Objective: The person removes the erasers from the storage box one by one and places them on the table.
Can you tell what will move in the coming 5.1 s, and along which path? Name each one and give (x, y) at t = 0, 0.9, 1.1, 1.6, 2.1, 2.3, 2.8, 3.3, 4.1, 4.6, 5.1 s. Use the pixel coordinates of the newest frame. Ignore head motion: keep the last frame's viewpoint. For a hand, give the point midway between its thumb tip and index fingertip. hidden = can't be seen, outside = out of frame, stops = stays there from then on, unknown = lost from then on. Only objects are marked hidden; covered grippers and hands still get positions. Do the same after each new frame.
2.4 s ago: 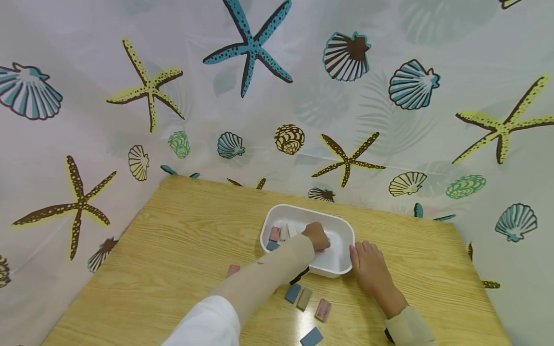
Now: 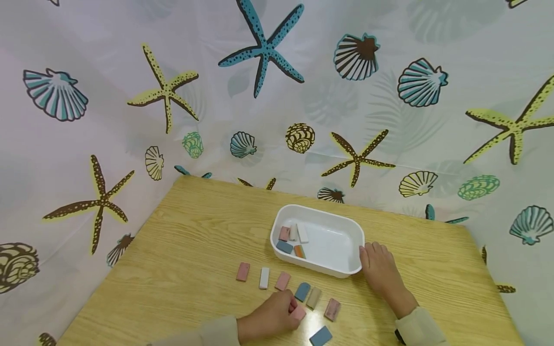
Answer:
long white eraser: (303, 233) (303, 233) (303, 233) (303, 233) (303, 233) (303, 233) (303, 233) hidden hidden hidden (320, 243)
left hand: (297, 309) (307, 263) (305, 237) (303, 218) (306, 218) (305, 218) (308, 219) (313, 220) (316, 225) (317, 225) (320, 231)

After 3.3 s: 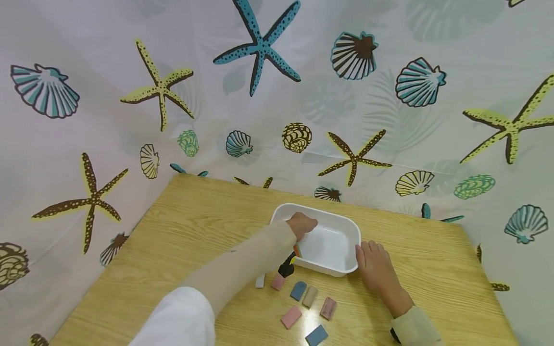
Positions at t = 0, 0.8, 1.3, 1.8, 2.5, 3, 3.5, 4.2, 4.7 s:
long white eraser: hidden hidden hidden (316, 243) (318, 243) (333, 230) (336, 241) (301, 272) (275, 296)
left hand: (309, 220) (312, 224) (314, 225) (316, 231) (321, 230) (331, 230) (337, 237) (301, 268) (276, 294)

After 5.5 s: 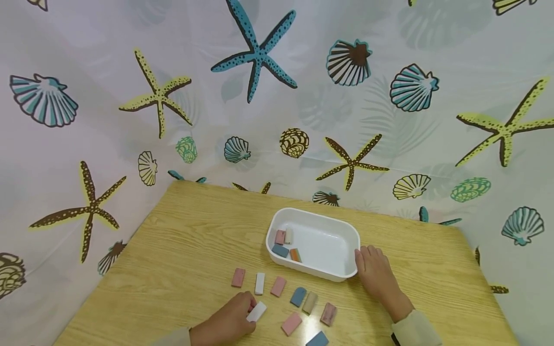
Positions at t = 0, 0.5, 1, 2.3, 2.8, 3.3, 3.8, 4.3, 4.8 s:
left hand: (259, 309) (271, 261) (291, 226) (298, 223) (296, 226) (296, 229) (296, 229) (303, 236) (312, 236)

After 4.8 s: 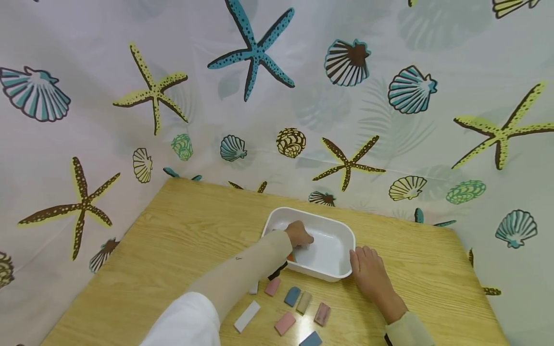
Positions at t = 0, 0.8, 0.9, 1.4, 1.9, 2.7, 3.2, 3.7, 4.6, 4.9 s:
small off-white eraser: hidden (321, 240) (321, 240) (299, 236) (258, 250) (211, 269) (210, 269) (207, 275) hidden hidden
left hand: (308, 236) (323, 236) (322, 235) (298, 233) (260, 247) (215, 266) (213, 266) (231, 248) (285, 238) (290, 239)

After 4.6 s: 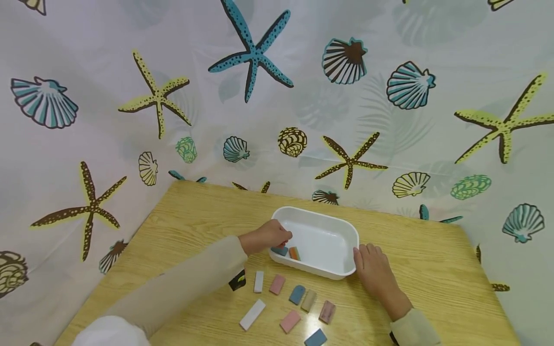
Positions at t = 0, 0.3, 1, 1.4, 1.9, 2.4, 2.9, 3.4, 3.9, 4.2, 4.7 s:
orange and green eraser: (294, 253) (294, 253) (297, 254) (301, 256) (304, 259) (308, 261) (310, 258) (313, 255) (299, 247) (280, 244) (244, 265)
left hand: (288, 237) (293, 237) (299, 242) (305, 245) (308, 247) (311, 250) (314, 253) (317, 249) (304, 239) (285, 236) (253, 252)

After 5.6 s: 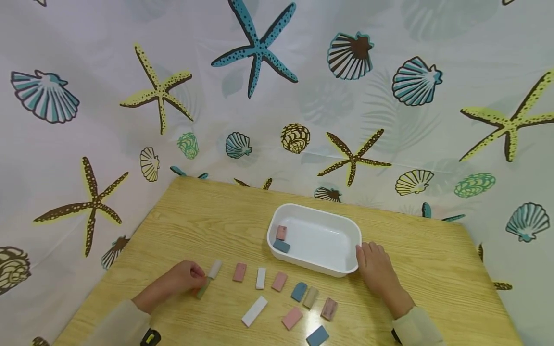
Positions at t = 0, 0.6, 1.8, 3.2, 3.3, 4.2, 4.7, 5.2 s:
blue-grey eraser: (281, 246) (281, 246) (281, 246) (280, 249) (281, 249) (297, 241) (292, 243) (250, 260)
left hand: (211, 275) (213, 265) (296, 230) (286, 245) (286, 245) (302, 237) (297, 238) (258, 253)

